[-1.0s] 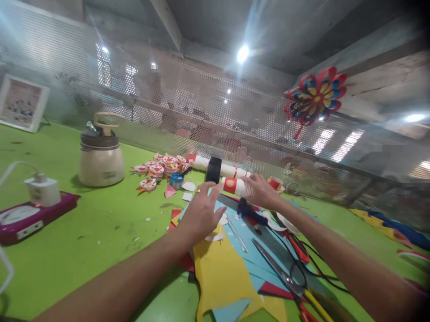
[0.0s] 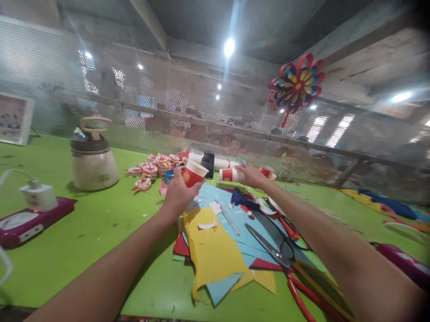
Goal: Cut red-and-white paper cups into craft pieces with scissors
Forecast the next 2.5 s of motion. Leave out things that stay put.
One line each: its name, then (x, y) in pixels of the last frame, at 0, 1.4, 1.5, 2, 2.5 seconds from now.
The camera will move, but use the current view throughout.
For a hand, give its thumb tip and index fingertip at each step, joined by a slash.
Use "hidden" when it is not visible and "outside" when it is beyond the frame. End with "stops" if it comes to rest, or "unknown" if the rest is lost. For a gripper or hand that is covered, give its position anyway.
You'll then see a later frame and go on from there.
red-and-white paper cup: (193, 174) (229, 202) (230, 201) (222, 193) (183, 170)
left hand: (201, 180)/(187, 168) (226, 207)/(224, 187) (225, 206)/(227, 189) (221, 184)/(225, 184) (178, 154)/(185, 157)
right hand: (237, 175)/(236, 169) (225, 217)/(235, 199) (224, 220)/(235, 198) (221, 223)/(235, 194) (309, 272)/(301, 267)

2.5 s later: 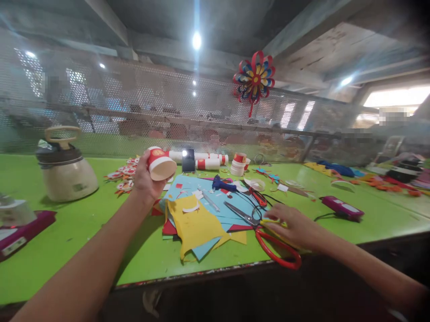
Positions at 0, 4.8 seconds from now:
red-and-white paper cup: (160, 165) (209, 196)
large scissors with red and yellow handles: (257, 224) (234, 266)
left hand: (152, 151)/(160, 153) (198, 181)/(207, 185)
right hand: (267, 222)/(263, 221) (227, 276)/(220, 274)

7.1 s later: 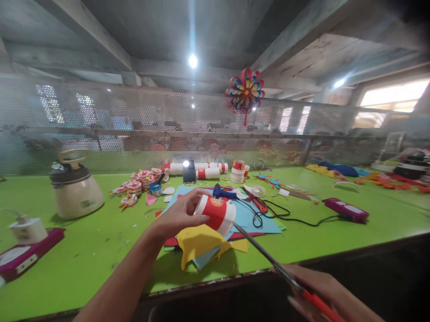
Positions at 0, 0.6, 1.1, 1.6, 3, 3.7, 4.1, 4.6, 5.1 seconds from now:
red-and-white paper cup: (216, 214) (222, 208) (224, 209) (226, 206) (226, 199) (224, 196) (229, 201) stops
large scissors with red and yellow handles: (281, 270) (267, 259) (260, 251) (263, 249) (263, 244) (259, 248) (258, 257) stops
left hand: (210, 218)/(212, 199) (218, 215)/(215, 198) (223, 220)/(220, 194) (221, 219)/(220, 194) (221, 212)/(218, 187) (221, 215)/(217, 186) (217, 205)/(218, 188) (218, 209)/(220, 190) (221, 210)/(219, 189)
right hand: (288, 299)/(276, 291) (277, 287)/(262, 258) (287, 285)/(257, 241) (283, 272)/(257, 236) (278, 261)/(256, 232) (260, 264)/(245, 239) (258, 272)/(243, 244) (257, 272)/(242, 249) (255, 270)/(240, 250)

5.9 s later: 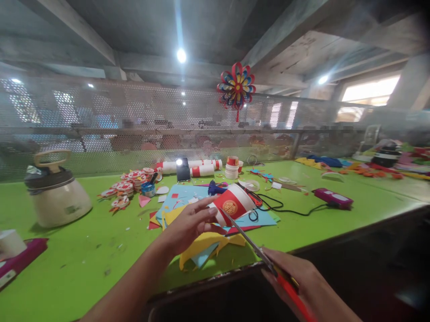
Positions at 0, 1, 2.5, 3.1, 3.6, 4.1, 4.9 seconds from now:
red-and-white paper cup: (232, 205) (227, 202) (240, 207) (230, 214) (228, 210) (229, 206) (229, 205)
large scissors with red and yellow handles: (266, 260) (269, 247) hidden hidden (268, 266) (264, 264) (259, 264)
left hand: (218, 209)/(225, 197) (218, 209)/(219, 193) (202, 227)/(218, 194) (208, 218)/(220, 195) (217, 221)/(227, 202) (218, 218)/(226, 203) (219, 215)/(225, 208)
right hand: (265, 273)/(250, 254) (273, 265)/(259, 259) unknown

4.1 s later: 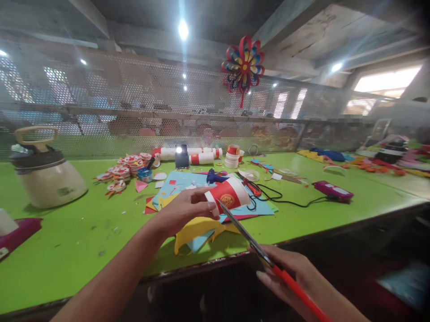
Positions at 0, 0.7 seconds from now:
right hand: (260, 274)/(243, 256) (252, 260)/(243, 252)

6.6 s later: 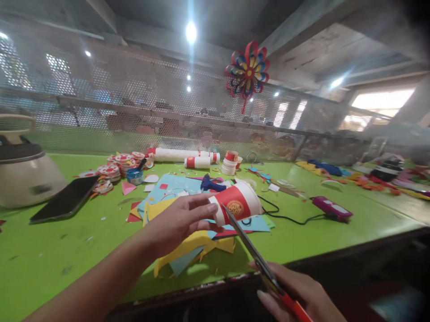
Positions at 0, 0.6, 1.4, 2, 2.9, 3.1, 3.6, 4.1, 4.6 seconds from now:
red-and-white paper cup: (235, 203) (224, 205) (225, 208) (225, 210) (225, 208) (224, 209) (225, 207) (225, 208) (225, 211)
large scissors with red and yellow handles: (267, 276) (256, 277) (252, 276) (252, 280) (252, 274) (252, 273) (248, 271) (252, 276) (249, 271)
left hand: (220, 208)/(228, 204) (213, 208)/(222, 205) (215, 216)/(221, 212) (210, 210)/(217, 204) (212, 211)/(222, 204) (214, 212)/(221, 203) (214, 215)/(219, 202) (213, 213)/(218, 202) (217, 218)/(221, 206)
right hand: (260, 294)/(243, 269) (245, 291)/(234, 271) (242, 288)/(230, 273) (247, 291)/(237, 281) unknown

